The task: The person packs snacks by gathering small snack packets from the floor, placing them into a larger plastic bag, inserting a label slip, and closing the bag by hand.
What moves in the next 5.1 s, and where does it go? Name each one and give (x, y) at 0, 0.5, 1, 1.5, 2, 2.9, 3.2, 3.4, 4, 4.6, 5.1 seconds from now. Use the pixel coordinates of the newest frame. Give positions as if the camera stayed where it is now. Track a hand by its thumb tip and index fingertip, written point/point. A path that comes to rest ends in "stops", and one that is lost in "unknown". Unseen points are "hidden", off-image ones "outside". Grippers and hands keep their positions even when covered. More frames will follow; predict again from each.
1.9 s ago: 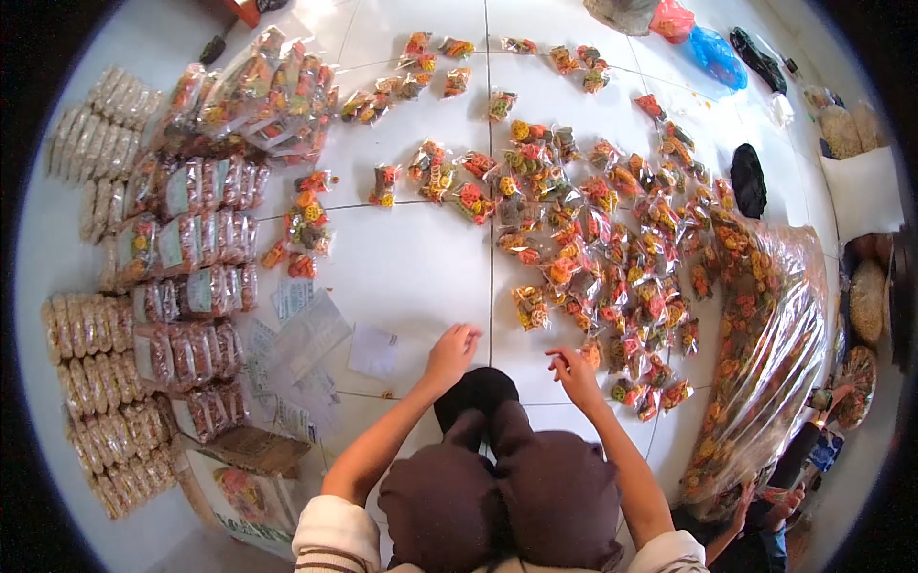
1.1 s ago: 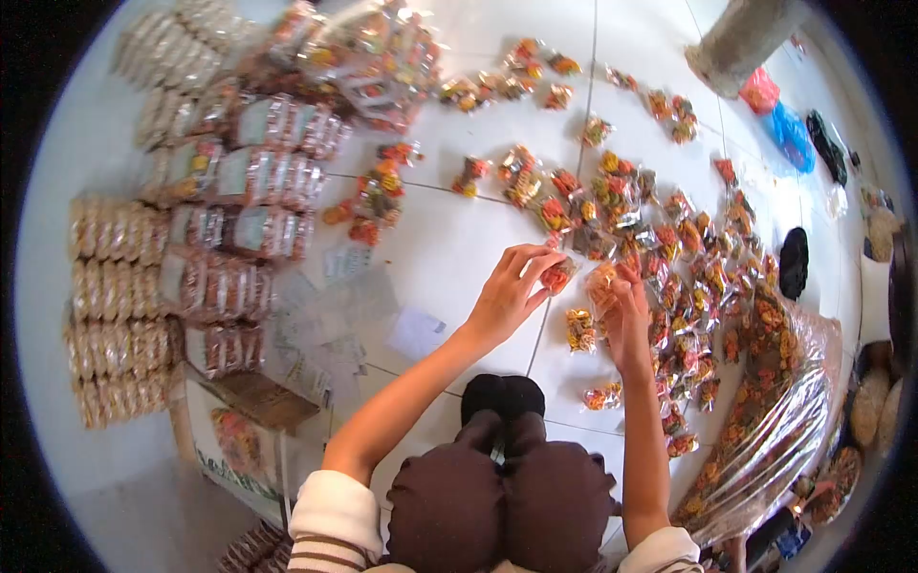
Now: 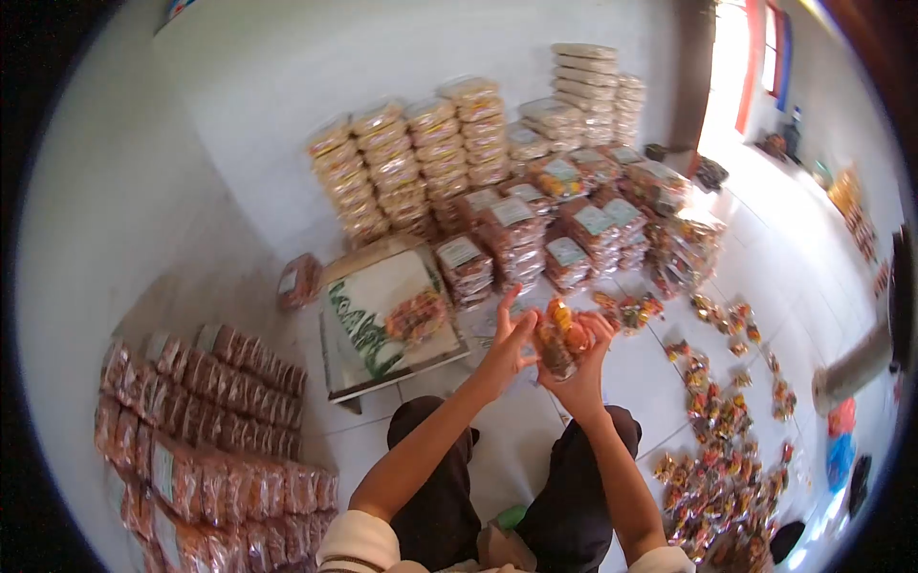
small red snack packet: (551, 345) (462, 359) (452, 354) (524, 422) (491, 415) (433, 351) (427, 351) hidden hidden hidden hidden
small orange snack packet: (568, 329) (432, 339) (411, 345) (506, 413) (473, 403) (414, 335) (413, 332) hidden hidden hidden hidden
left hand: (529, 312)/(516, 288) (414, 321)/(412, 319) (376, 325)/(394, 328) (465, 400)/(442, 373) (451, 384)/(437, 379) (404, 340)/(395, 345) (402, 341)/(392, 344) (410, 340)/(389, 343) (405, 333)/(380, 340) (651, 336)/(653, 327) (671, 451)/(671, 440)
right hand: (546, 354)/(585, 316) (420, 373)/(436, 317) (401, 369)/(414, 332) (506, 410)/(502, 417) (464, 407)/(475, 402) (405, 361)/(415, 337) (416, 367)/(418, 334) (416, 364)/(416, 331) (451, 405)/(443, 381) (731, 382)/(729, 373) (690, 483)/(694, 478)

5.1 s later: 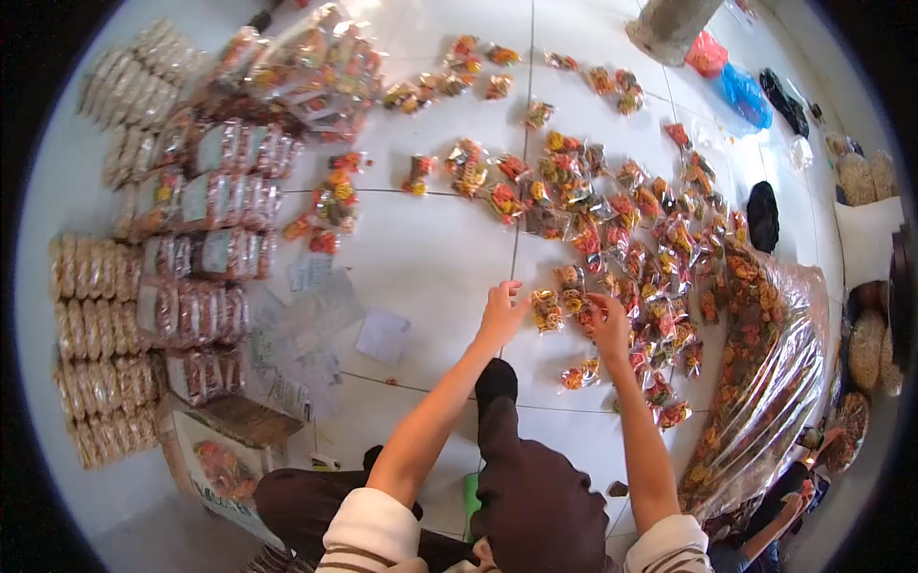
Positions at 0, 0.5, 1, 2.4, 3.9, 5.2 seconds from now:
small yellow snack packet: (545, 309) (536, 292) (363, 285) (326, 501) (233, 478) hidden
small mixed-colour snack packet: (574, 298) (563, 272) (423, 236) (326, 493) (234, 472) hidden
left hand: (528, 300)/(516, 283) (549, 299)/(517, 274) (388, 290)/(358, 235) (280, 505)/(248, 498) (230, 473)/(222, 498) (457, 398)/(416, 338)
right hand: (593, 309)/(592, 296) (564, 283)/(578, 257) (431, 273)/(436, 212) (318, 500)/(317, 484) (249, 482)/(218, 467) (655, 329)/(646, 297)

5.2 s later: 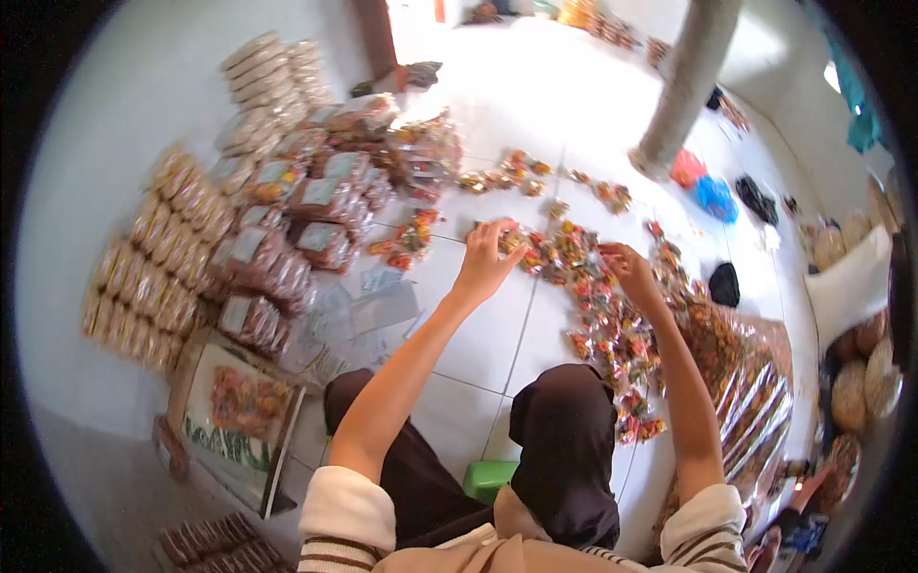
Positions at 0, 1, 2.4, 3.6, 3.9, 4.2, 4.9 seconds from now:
small orange-brown snack packet: hidden (571, 330) (417, 288) (246, 439) (288, 398) (347, 410) (278, 408)
small brown snack packet: hidden (587, 315) (462, 269) (247, 433) (287, 393) (347, 407) (280, 404)
left hand: (525, 249)/(513, 227) (580, 329)/(571, 321) (405, 268)/(421, 268) (223, 419)/(221, 419) (253, 408)/(252, 401) (310, 437)/(267, 414) (247, 412)/(235, 399)
right hand: (605, 257)/(599, 246) (579, 315)/(587, 308) (467, 280)/(463, 259) (255, 454)/(225, 417) (290, 411)/(285, 377) (341, 416)/(350, 404) (278, 418)/(282, 406)

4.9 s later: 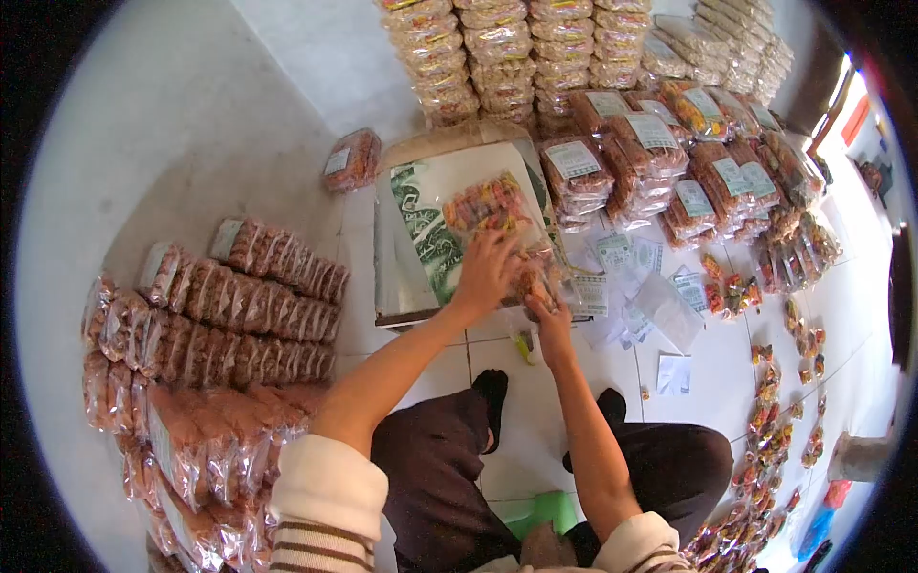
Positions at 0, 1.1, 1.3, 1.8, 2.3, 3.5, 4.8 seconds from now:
small orange-brown snack packet: (536, 286) (520, 268) (522, 266) hidden hidden hidden hidden
small brown snack packet: (542, 286) (525, 267) (527, 265) hidden hidden hidden hidden
left hand: (518, 262)/(520, 237) (505, 239)/(500, 230) (515, 246)/(518, 216) (517, 243)/(526, 218) (529, 250)/(536, 225) (519, 233)/(509, 188) (469, 288)/(461, 281)
right hand: (529, 297)/(537, 285) (519, 276)/(535, 248) (516, 277)/(531, 249) (525, 286)/(536, 258) (518, 275)/(528, 254) (517, 272)/(530, 263) (488, 295)/(497, 268)

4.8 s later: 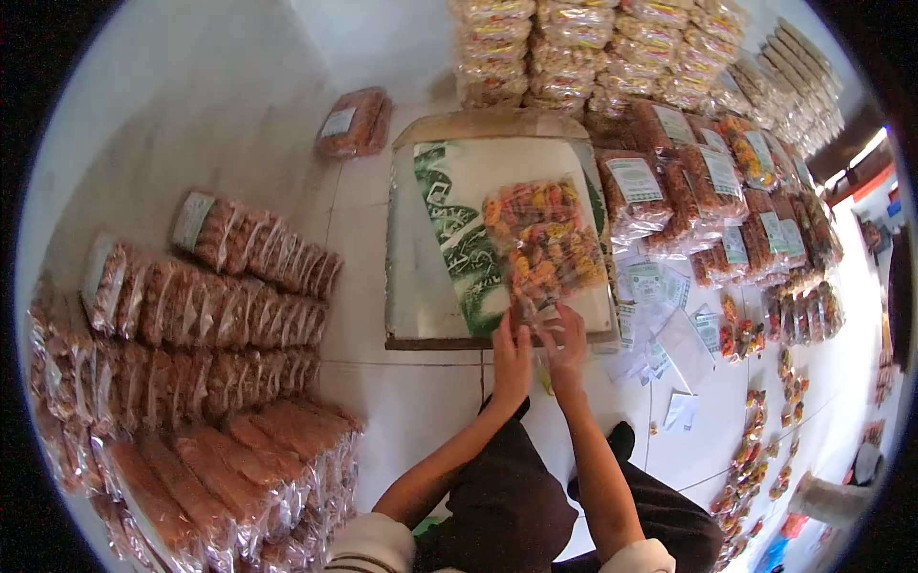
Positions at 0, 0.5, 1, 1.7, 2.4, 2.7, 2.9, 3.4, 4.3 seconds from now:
large clear plastic bag of snack packets: (544, 246) (542, 244) (543, 235) (538, 228) stops
left hand: (519, 327)/(502, 310) (519, 338)/(499, 303) (523, 226)/(517, 196) (568, 261)/(570, 215) (671, 335)/(665, 289) (727, 486)/(732, 448) (644, 465)/(646, 453) (604, 423)/(608, 417) (671, 371)/(680, 360)
right hand: (536, 334)/(554, 306) (520, 304)/(526, 310) (546, 301)/(554, 297) (559, 301)/(573, 285) (641, 388)/(646, 366) (731, 451)/(735, 429) (664, 467)/(662, 456) (631, 422)/(629, 415) (677, 365)/(673, 369)

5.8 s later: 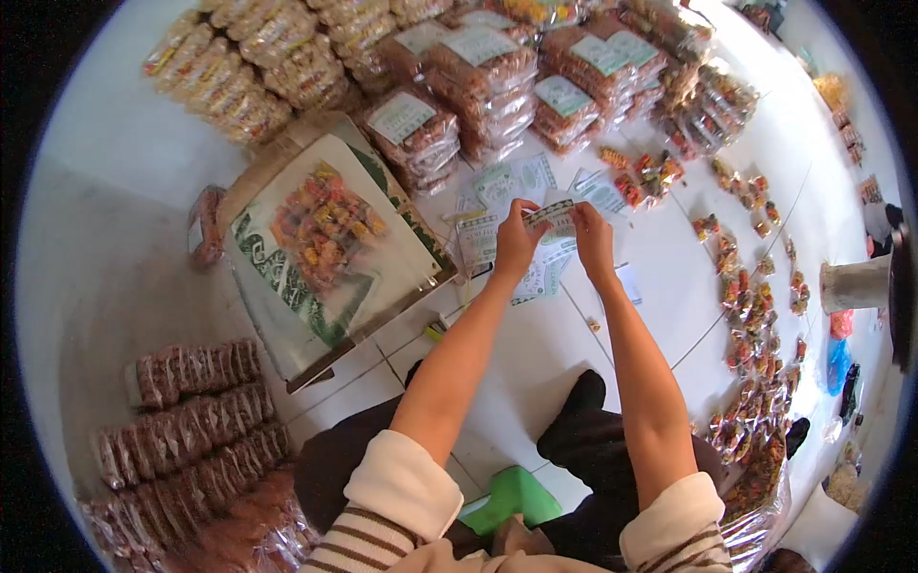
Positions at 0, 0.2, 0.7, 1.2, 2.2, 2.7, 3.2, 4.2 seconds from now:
large clear plastic bag of snack packets: (326, 226) (326, 226) (326, 226) (326, 226) (333, 239) (335, 235) (341, 235) (347, 232)
white and green label slip: (552, 222) (563, 210) (421, 308) (475, 330) (378, 268) (373, 270) (372, 270) (329, 251)
left hand: (548, 222)/(535, 208) (535, 185)/(522, 177) (398, 264)/(381, 248) (377, 358)/(356, 341) (328, 331)/(327, 328) (341, 333)/(343, 330) (300, 247)/(297, 233) (303, 224)/(303, 204)
right hand: (571, 212)/(573, 210) (596, 184)/(597, 177) (438, 274)/(444, 252) (497, 342)/(499, 327) (395, 289)/(399, 280) (387, 288)/(393, 276) (419, 330)/(396, 307) (355, 293)/(322, 259)

